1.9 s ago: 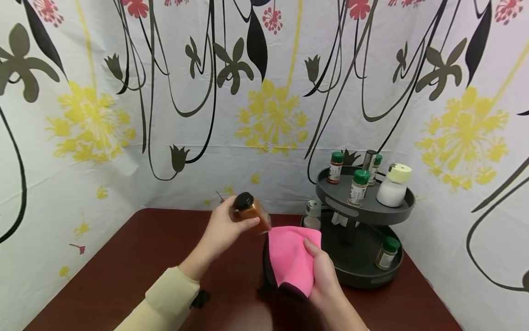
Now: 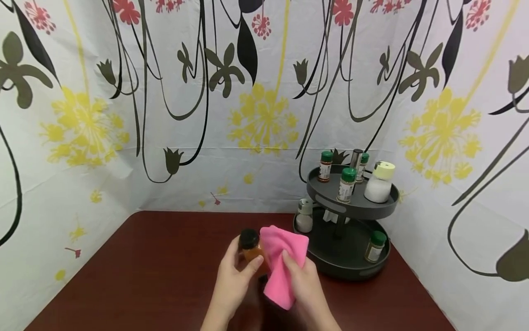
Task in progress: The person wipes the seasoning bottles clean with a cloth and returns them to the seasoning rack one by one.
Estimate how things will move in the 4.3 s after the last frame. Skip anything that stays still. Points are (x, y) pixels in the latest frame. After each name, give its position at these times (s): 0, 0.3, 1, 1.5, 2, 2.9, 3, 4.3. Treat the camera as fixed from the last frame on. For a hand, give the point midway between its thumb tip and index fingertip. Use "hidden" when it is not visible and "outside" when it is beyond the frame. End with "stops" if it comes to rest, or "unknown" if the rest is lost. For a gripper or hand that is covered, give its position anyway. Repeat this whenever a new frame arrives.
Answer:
orange spice bottle with black cap: (254, 252) (255, 253) (245, 255) (240, 256) (237, 258) (240, 254) hidden hidden
pink cleaning cloth: (283, 262) (275, 254) (258, 246) (251, 240) (247, 243) (255, 248) (252, 243) (253, 250)
left hand: (262, 244) (263, 250) (253, 250) (248, 253) (246, 253) (252, 250) (251, 261) (251, 254)
right hand: (287, 251) (279, 243) (252, 236) (244, 234) (244, 235) (256, 240) (250, 243) (256, 244)

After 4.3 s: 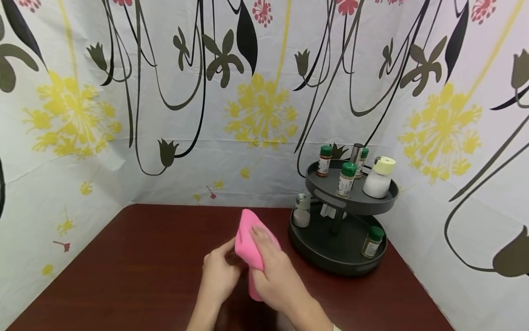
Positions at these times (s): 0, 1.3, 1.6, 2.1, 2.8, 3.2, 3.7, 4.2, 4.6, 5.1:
orange spice bottle with black cap: hidden hidden (242, 251) (240, 253) (238, 255) (252, 243) (262, 246) (257, 243) (255, 241) (260, 244)
pink cleaning cloth: (252, 246) (250, 238) (255, 243) (243, 237) (246, 238) (267, 242) (276, 248) (271, 265) (271, 251) (276, 244)
left hand: (249, 250) (245, 255) (252, 249) (245, 260) (249, 255) (261, 238) (270, 242) (266, 240) (266, 239) (270, 242)
right hand: (255, 240) (251, 241) (247, 228) (243, 234) (244, 231) (270, 230) (281, 231) (278, 248) (277, 241) (279, 234)

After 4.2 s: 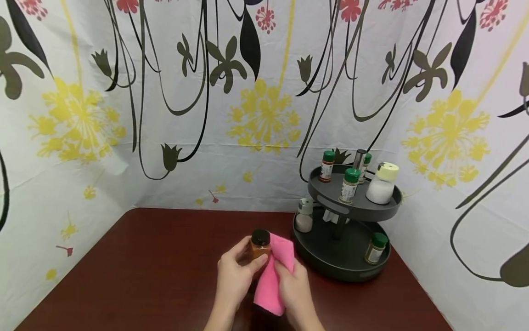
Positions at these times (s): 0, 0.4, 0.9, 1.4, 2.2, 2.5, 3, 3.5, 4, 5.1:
pink cleaning cloth: (274, 271) (273, 258) (278, 250) (278, 246) (277, 256) (276, 264) (273, 268) (277, 249) (277, 247) (281, 257)
right hand: (280, 254) (280, 248) (282, 241) (284, 235) (283, 245) (282, 248) (279, 252) (283, 240) (283, 237) (285, 244)

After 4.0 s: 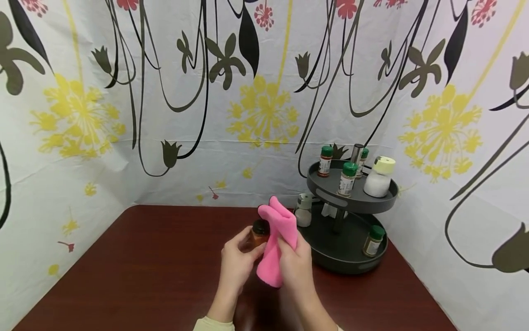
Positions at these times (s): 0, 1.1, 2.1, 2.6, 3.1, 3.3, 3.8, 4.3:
pink cleaning cloth: (277, 239) (281, 249) (273, 254) (275, 246) (276, 240) (275, 252) (278, 245) (281, 244)
right hand: (282, 230) (285, 237) (276, 245) (280, 238) (281, 231) (279, 241) (284, 236) (285, 233)

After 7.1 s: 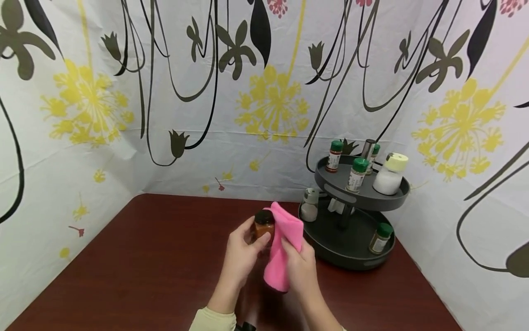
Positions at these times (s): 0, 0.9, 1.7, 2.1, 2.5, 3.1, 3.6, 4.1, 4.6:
pink cleaning cloth: (283, 244) (287, 241) (282, 242) (285, 238) (278, 259) (277, 262) (283, 248) (287, 239) (288, 244)
right hand: (287, 234) (292, 230) (286, 234) (288, 226) (284, 241) (282, 244) (288, 237) (293, 231) (292, 234)

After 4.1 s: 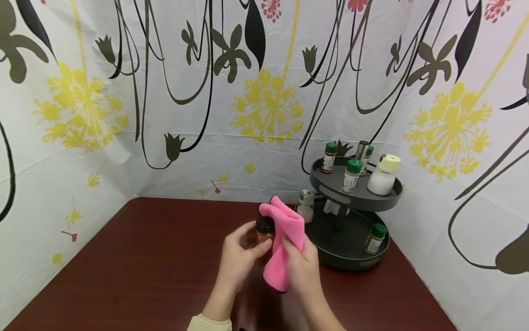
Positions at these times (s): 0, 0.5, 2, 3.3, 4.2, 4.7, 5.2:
pink cleaning cloth: (283, 240) (284, 245) (283, 243) (285, 237) (278, 263) (279, 257) (281, 241)
right hand: (288, 232) (288, 235) (289, 235) (291, 229) (283, 245) (283, 242) (285, 234)

